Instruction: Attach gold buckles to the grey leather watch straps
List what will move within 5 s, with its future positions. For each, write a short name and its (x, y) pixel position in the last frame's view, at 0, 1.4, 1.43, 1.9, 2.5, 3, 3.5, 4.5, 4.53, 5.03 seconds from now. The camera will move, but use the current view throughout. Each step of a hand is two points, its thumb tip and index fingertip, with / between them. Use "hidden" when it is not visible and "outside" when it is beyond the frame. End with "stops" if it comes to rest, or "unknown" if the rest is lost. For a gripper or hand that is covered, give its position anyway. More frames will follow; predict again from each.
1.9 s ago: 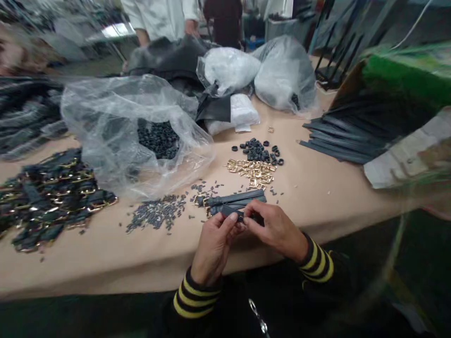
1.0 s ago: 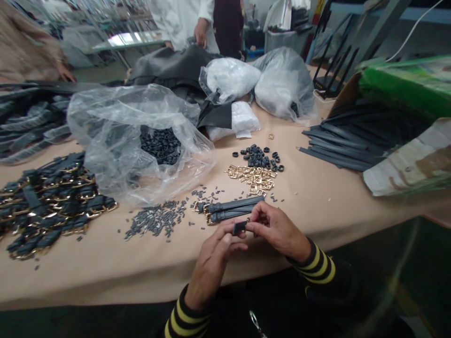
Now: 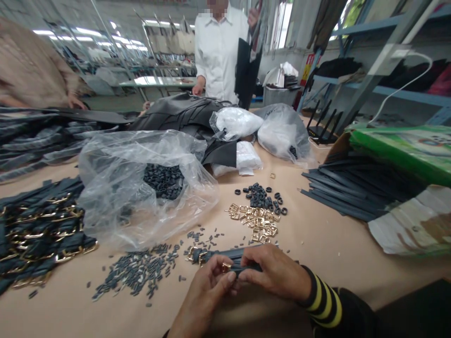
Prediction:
grey leather strap with gold buckle: (238, 269) (246, 265) (246, 266) (252, 277) (256, 285) (259, 285) (259, 303) (245, 262) (247, 262) (239, 257)
left hand: (240, 274)/(236, 274) (238, 275)/(239, 284) (239, 277)/(240, 284) (250, 294)/(250, 299) (246, 295)/(254, 293) (246, 299)/(240, 308) (255, 308)/(248, 315) (240, 275)/(239, 272) (237, 274)/(236, 271) (210, 277)/(218, 264)
right hand: (241, 278)/(245, 276) (251, 276)/(253, 280) (252, 278)/(254, 281) (256, 295)/(255, 284) (251, 300)/(251, 295) (279, 289)/(274, 275) (271, 315)/outside (266, 238)/(266, 238) (275, 226)/(275, 226) (317, 198)/(315, 196)

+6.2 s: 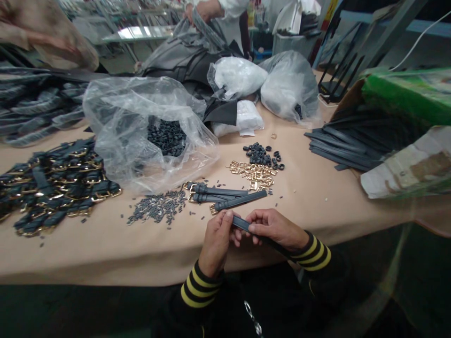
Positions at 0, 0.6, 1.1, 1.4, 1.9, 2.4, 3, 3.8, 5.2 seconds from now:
grey leather strap: (247, 226) (248, 229) (247, 228) (245, 221) (260, 206) (273, 200) (263, 200) (253, 219) (270, 201)
small grey keeper loop: hidden hidden hidden hidden hidden (247, 152) (244, 199) (251, 218) hidden
left hand: (234, 212)/(239, 220) (233, 217)/(236, 221) (234, 221)/(235, 219) (243, 230)/(248, 225) (221, 190)/(227, 186) (248, 153)/(251, 155) (248, 197)/(251, 198) (247, 213)/(251, 214) (237, 168)/(237, 173)
right hand: (247, 229)/(246, 230) (247, 226)/(247, 230) (246, 229)/(245, 229) (246, 229)/(245, 229) (256, 207)/(257, 212) (268, 194)/(265, 201) (264, 201)/(265, 214) (254, 219)/(260, 235) (265, 194)/(265, 199)

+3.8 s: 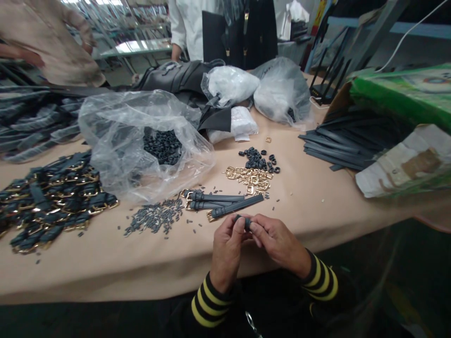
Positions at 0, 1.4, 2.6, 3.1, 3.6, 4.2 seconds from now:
grey leather strap: (249, 224) (267, 205) (257, 221) (259, 218) (249, 222) (243, 224)
gold buckle: hidden (234, 172) (240, 223) (239, 217) (239, 216) (245, 228)
left hand: (243, 218)/(247, 219) (233, 173)/(233, 178) (239, 223)/(248, 222) (237, 220)/(237, 217) (237, 217)/(238, 214) (247, 223)/(243, 225)
right hand: (250, 224)/(256, 241) (261, 198)/(261, 204) (247, 224)/(241, 225) (243, 220)/(245, 222) (251, 220)/(250, 225) (246, 228)/(248, 223)

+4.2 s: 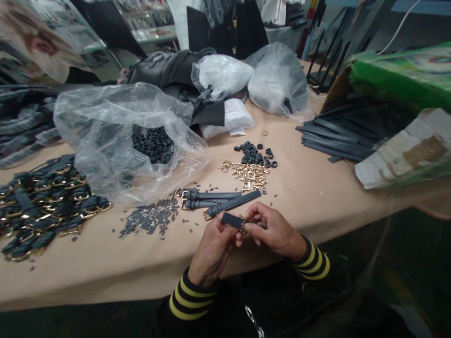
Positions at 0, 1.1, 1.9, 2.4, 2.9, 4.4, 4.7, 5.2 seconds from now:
grey leather strap: (240, 223) (236, 224) (233, 228) (239, 240) (245, 219) (250, 202) (249, 205) (254, 209)
gold buckle: (242, 227) (239, 227) (240, 225) (234, 231) (234, 215) (231, 215) (230, 217) (230, 222)
left hand: (243, 222)/(239, 224) (232, 222)/(235, 225) (236, 228)/(237, 221) (236, 237)/(236, 233) (242, 216)/(236, 224) (241, 211)/(240, 215) (240, 214)/(240, 218) (241, 218)/(242, 223)
right hand: (243, 227)/(245, 221) (244, 227)/(243, 228) (241, 227)/(247, 222) (241, 237)/(244, 232) (246, 224)/(250, 220) (251, 210)/(255, 216) (252, 213)/(255, 219) (249, 220)/(248, 216)

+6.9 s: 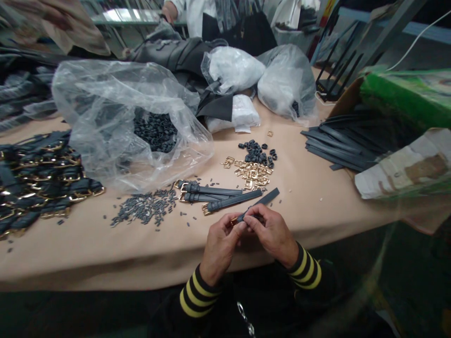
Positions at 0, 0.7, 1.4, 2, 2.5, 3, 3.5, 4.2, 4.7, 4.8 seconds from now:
grey leather strap: (255, 207) (252, 230) (251, 235) (241, 204) (238, 200) stops
small grey keeper loop: hidden (252, 230) (250, 235) (233, 215) (223, 201) stops
gold buckle: (235, 222) (229, 231) hidden hidden (214, 201) (209, 205) stops
grey leather strap: hidden hidden hidden hidden (334, 150) (254, 216) (251, 225) (250, 228) (248, 209) (249, 204)
left hand: (247, 223)/(246, 217) (242, 230)/(240, 233) (246, 231)/(246, 237) (232, 207)/(233, 205) (219, 200)/(215, 192) (236, 205)/(239, 222) (231, 209)/(234, 214) (247, 229)/(248, 223) (246, 216)/(252, 215) (246, 210)/(249, 208)
right hand: (246, 218)/(246, 221) (257, 235)/(260, 244) (253, 237)/(259, 247) (247, 195)/(248, 195) (326, 149)/(325, 147) (257, 218)/(258, 224) (252, 224)/(251, 230) (248, 227)/(246, 230) (249, 213)/(245, 215) (252, 209)/(248, 211)

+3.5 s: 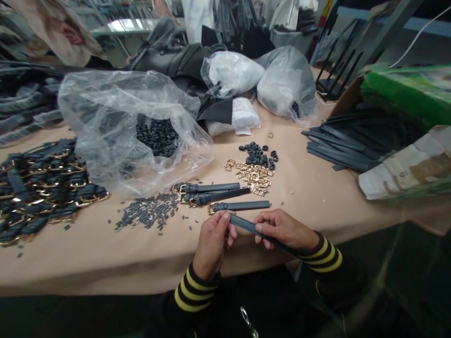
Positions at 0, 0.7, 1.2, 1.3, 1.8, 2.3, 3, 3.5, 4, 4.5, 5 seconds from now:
grey leather strap: (252, 228) (251, 231) (249, 212) (251, 206) (258, 195) (277, 188) (256, 207) (250, 224) (250, 217) (249, 216) (268, 201)
small grey keeper loop: hidden hidden hidden hidden hidden (245, 144) (239, 202) (247, 224) hidden hidden hidden
left hand: (232, 212)/(235, 217) (248, 232)/(250, 226) (247, 219)/(253, 218) (247, 213)/(250, 211) (254, 201)/(258, 203) (241, 147)/(243, 149) (244, 199)/(245, 200) (244, 216)/(247, 216) (258, 224)/(256, 224) (240, 208)/(242, 212) (230, 165)/(229, 168)
right hand: (253, 227)/(253, 232) (249, 231)/(247, 233) (251, 216)/(247, 218) (253, 212)/(249, 214) (260, 200)/(256, 203) (272, 183)/(269, 189) (256, 209)/(256, 220) (253, 223)/(258, 240) (257, 218)/(252, 211) (252, 221)/(254, 232) (263, 199)/(263, 206)

